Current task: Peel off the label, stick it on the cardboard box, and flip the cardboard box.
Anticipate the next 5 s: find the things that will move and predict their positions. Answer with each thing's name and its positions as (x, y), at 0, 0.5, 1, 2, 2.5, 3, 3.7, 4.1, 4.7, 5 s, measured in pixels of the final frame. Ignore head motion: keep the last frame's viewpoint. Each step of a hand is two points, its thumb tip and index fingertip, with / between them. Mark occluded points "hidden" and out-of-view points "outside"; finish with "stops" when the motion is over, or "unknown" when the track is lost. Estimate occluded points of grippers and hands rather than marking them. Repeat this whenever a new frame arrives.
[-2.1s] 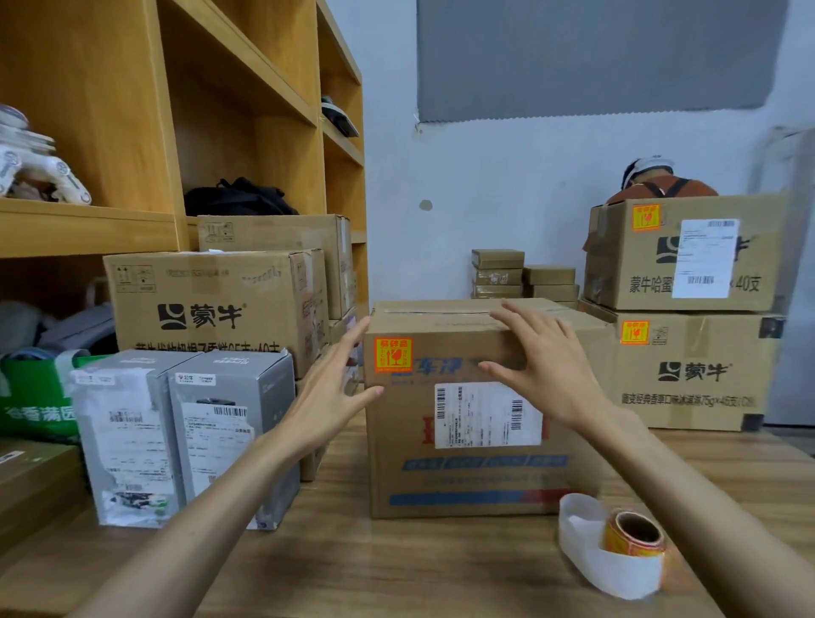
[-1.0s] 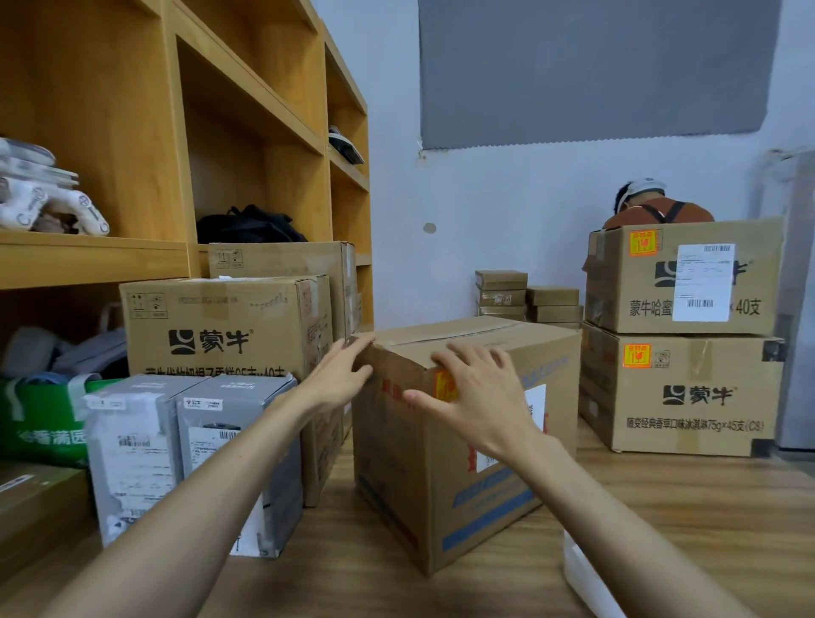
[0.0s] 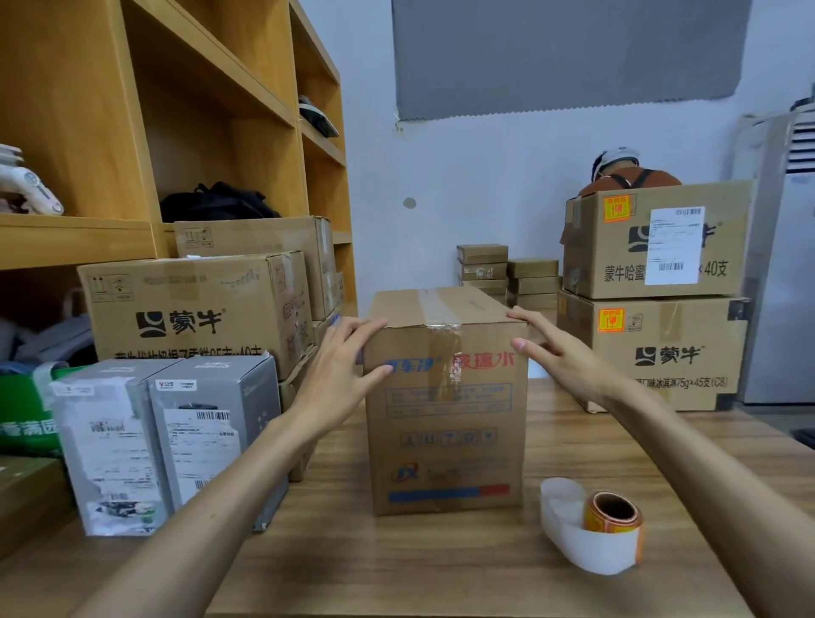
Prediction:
roll of orange labels with white backing: (611, 522) (611, 522) (618, 522) (625, 522) stops
orange fragile label: hidden hidden hidden (604, 548) (603, 544) (603, 546) (649, 559) (679, 547) (553, 465) (491, 424)
left hand: (392, 363)/(386, 318) (528, 450)/(535, 426) (632, 550)/(628, 542) (576, 525)/(577, 535) (581, 530)/(596, 535) (583, 530)/(594, 531) (575, 523)/(584, 524) (576, 523)/(584, 519) (541, 441)/(546, 454) (480, 424)/(491, 433)
right hand: (518, 343)/(506, 315) (610, 469)/(610, 460) (640, 541)/(621, 524) (605, 543)/(626, 538) (588, 541)/(607, 546) (596, 543)/(608, 552) (671, 571)/(677, 585) (710, 564)/(715, 567) (564, 464)/(573, 481) (512, 448)/(520, 448)

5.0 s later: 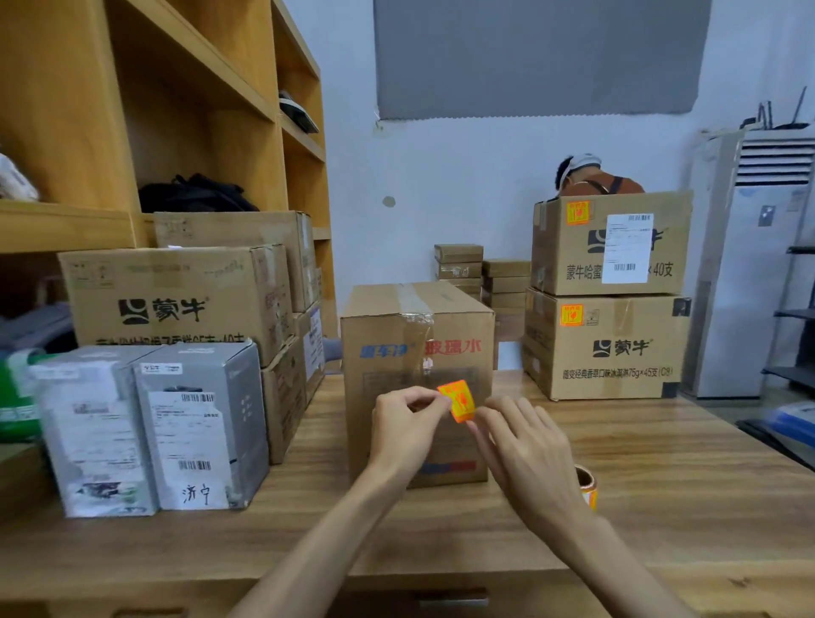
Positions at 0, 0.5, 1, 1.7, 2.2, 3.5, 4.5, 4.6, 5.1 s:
orange fragile label: (457, 400) (405, 371) (371, 343) (367, 338) (367, 336) (368, 337) (368, 337) (368, 336) (355, 329)
left hand: (447, 401)/(457, 408) (388, 370)/(391, 373) (355, 339)/(358, 344) (354, 334)/(355, 341) (355, 331)/(342, 339) (356, 328)/(351, 310) (355, 323)/(351, 312) (353, 321)/(350, 314) (396, 346)/(398, 303)
right hand: (474, 420)/(482, 420) (423, 365)/(422, 372) (384, 342)/(390, 350) (382, 339)/(390, 346) (384, 337)/(397, 328) (380, 329)/(395, 314) (381, 326)/(396, 316) (382, 322)/(394, 316) (461, 336)/(464, 305)

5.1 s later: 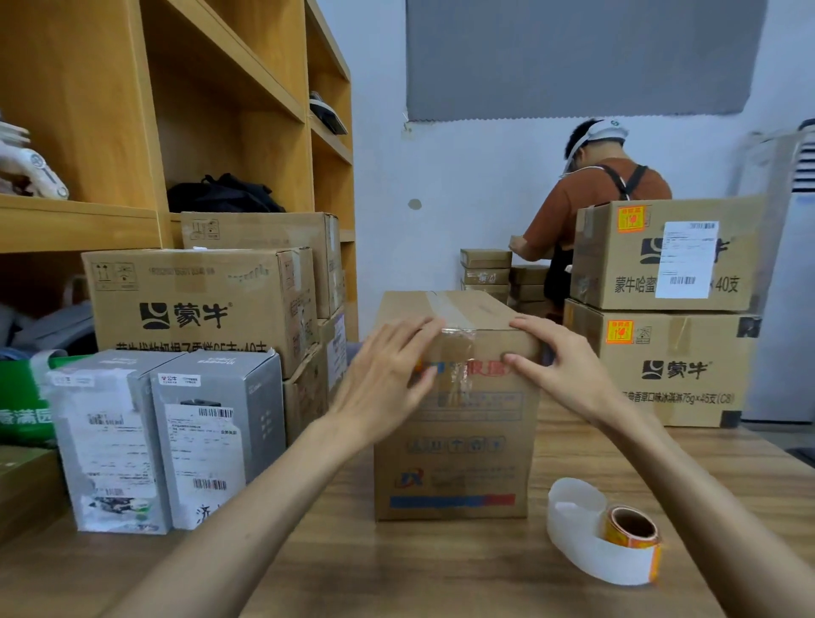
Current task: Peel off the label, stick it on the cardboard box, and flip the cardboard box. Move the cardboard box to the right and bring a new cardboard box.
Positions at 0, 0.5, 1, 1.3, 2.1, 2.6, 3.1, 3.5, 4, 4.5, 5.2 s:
cardboard box with blue and red print: (456, 408) (454, 416) (464, 416) (471, 388) (506, 351) (515, 344) stops
small cardboard box with black print: (201, 308) (201, 308) (201, 308) (201, 308) (201, 308) (201, 308) (201, 308) (201, 308) (187, 301) (224, 296) (427, 321)
orange fragile label: (388, 345) (374, 337) (360, 329) hidden hidden hidden hidden hidden hidden hidden hidden
left hand: (434, 366)/(437, 317) (381, 362)/(388, 316) (444, 386)/(412, 320) (398, 354)/(388, 305) (443, 321)/(437, 291) (450, 319)/(439, 283) (340, 279)/(345, 257) (213, 236)/(225, 234) (123, 286)/(75, 247) (154, 275)/(112, 221) (349, 296)/(329, 239)
right hand: (507, 356)/(509, 321) (446, 362)/(448, 335) (532, 338)/(545, 302) (567, 351)/(588, 309) (573, 326)/(576, 296) (577, 320)/(584, 296) (445, 302)/(458, 299) (290, 284)/(309, 279) (223, 285)/(254, 247) (270, 273)/(295, 226) (506, 311)/(524, 253)

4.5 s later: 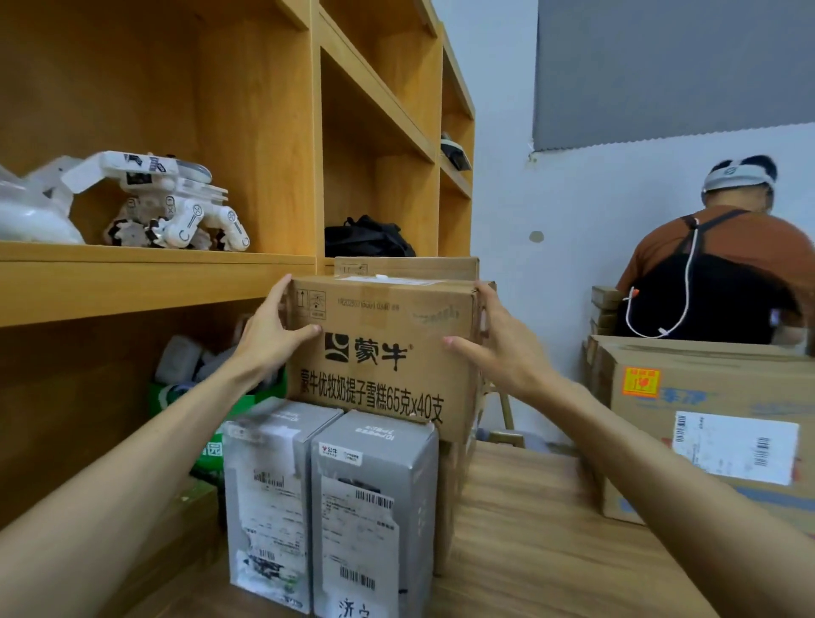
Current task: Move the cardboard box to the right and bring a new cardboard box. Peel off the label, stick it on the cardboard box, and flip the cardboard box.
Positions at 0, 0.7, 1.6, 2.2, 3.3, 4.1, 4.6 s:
small cardboard box with black print: (385, 354) (603, 397) (661, 568) (697, 603) stops
left hand: (319, 328)/(288, 273) (536, 371)/(513, 300) (555, 552)/(534, 474) outside outside outside outside
right hand: (441, 336)/(466, 281) (813, 429)/outside outside outside outside outside outside

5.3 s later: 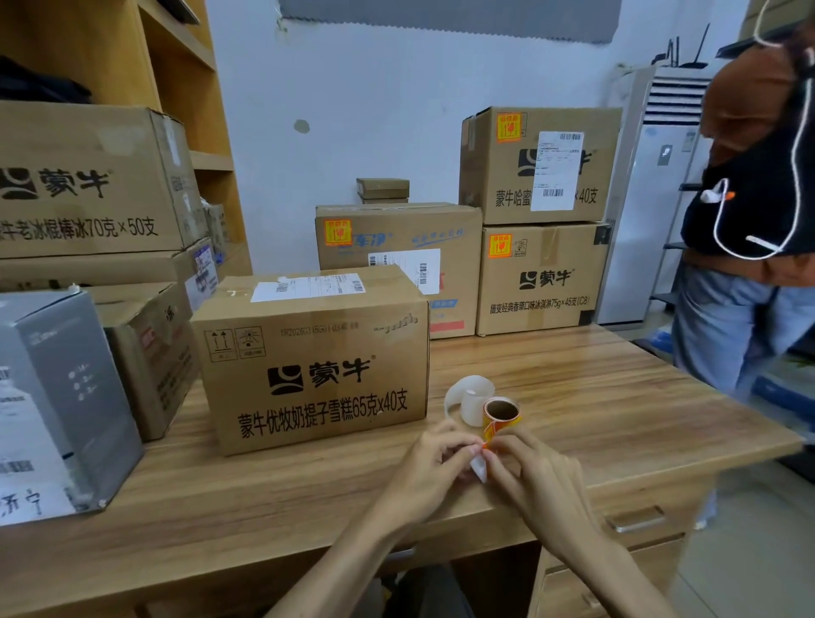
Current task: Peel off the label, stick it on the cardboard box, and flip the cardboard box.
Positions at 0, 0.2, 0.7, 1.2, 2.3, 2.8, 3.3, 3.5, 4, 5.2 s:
orange fragile label: (485, 452) (484, 452) (485, 453) (529, 449) (351, 350) (276, 371) (229, 346) (229, 349) (229, 347) (253, 353)
left hand: (476, 443)/(489, 446) (478, 443)/(489, 446) (475, 442)/(489, 441) (463, 435)/(467, 439) (340, 347)/(345, 358) (252, 374)/(255, 380) (209, 340)/(213, 348) (211, 342)/(215, 350) (209, 341)/(209, 353) (238, 331)/(224, 330)
right hand: (487, 454)/(488, 452) (484, 454)/(483, 454) (483, 452)/(493, 454) (557, 456)/(557, 462) (378, 379)/(385, 386) (298, 363)/(300, 369) (247, 341)/(255, 346) (246, 347)/(253, 348) (246, 346)/(257, 348) (270, 330)/(296, 319)

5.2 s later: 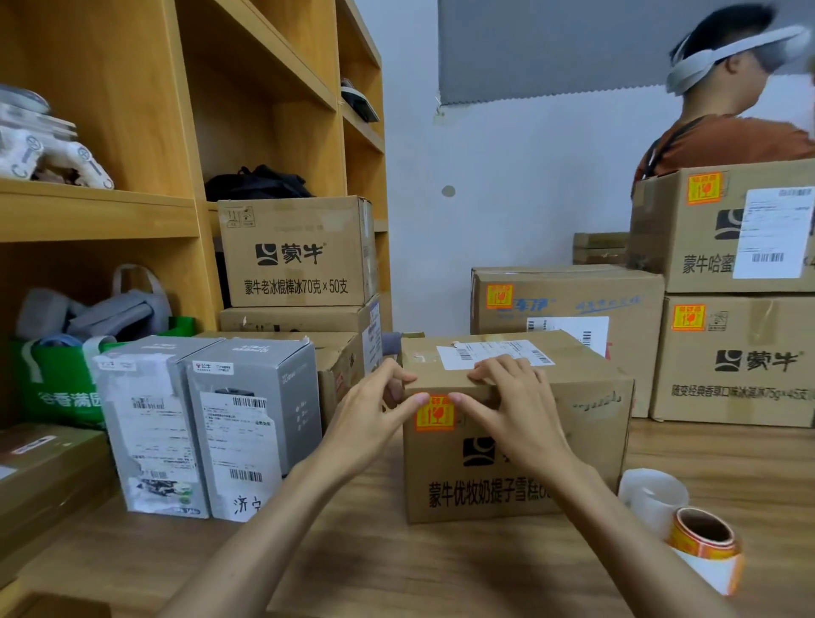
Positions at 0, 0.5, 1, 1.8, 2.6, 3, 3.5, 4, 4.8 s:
small cardboard box with black print: (516, 427) (516, 427) (518, 429) (520, 460) (481, 473) (484, 456) (494, 438) stops
roll of orange labels with white backing: (702, 543) (702, 543) (702, 543) (702, 543) (702, 543) (702, 543) (702, 543) (702, 543) (722, 548)
orange fragile label: (434, 413) (434, 413) (435, 411) (487, 442) hidden hidden hidden hidden hidden
left hand: (424, 391)/(410, 388) (433, 395)/(413, 383) (433, 427)/(414, 383) (421, 417)/(448, 384) (407, 434)/(412, 393) (420, 435)/(426, 392) (435, 423)/(442, 379) (540, 449)/(554, 408) (698, 566)/(684, 569)
right hand: (453, 394)/(471, 384) (447, 397)/(473, 385) (446, 425)/(473, 382) (452, 447)/(490, 408) (535, 474)/(533, 409) (563, 440)/(546, 397) (571, 424)/(557, 384) (631, 467)/(623, 438) (730, 572)/(715, 548)

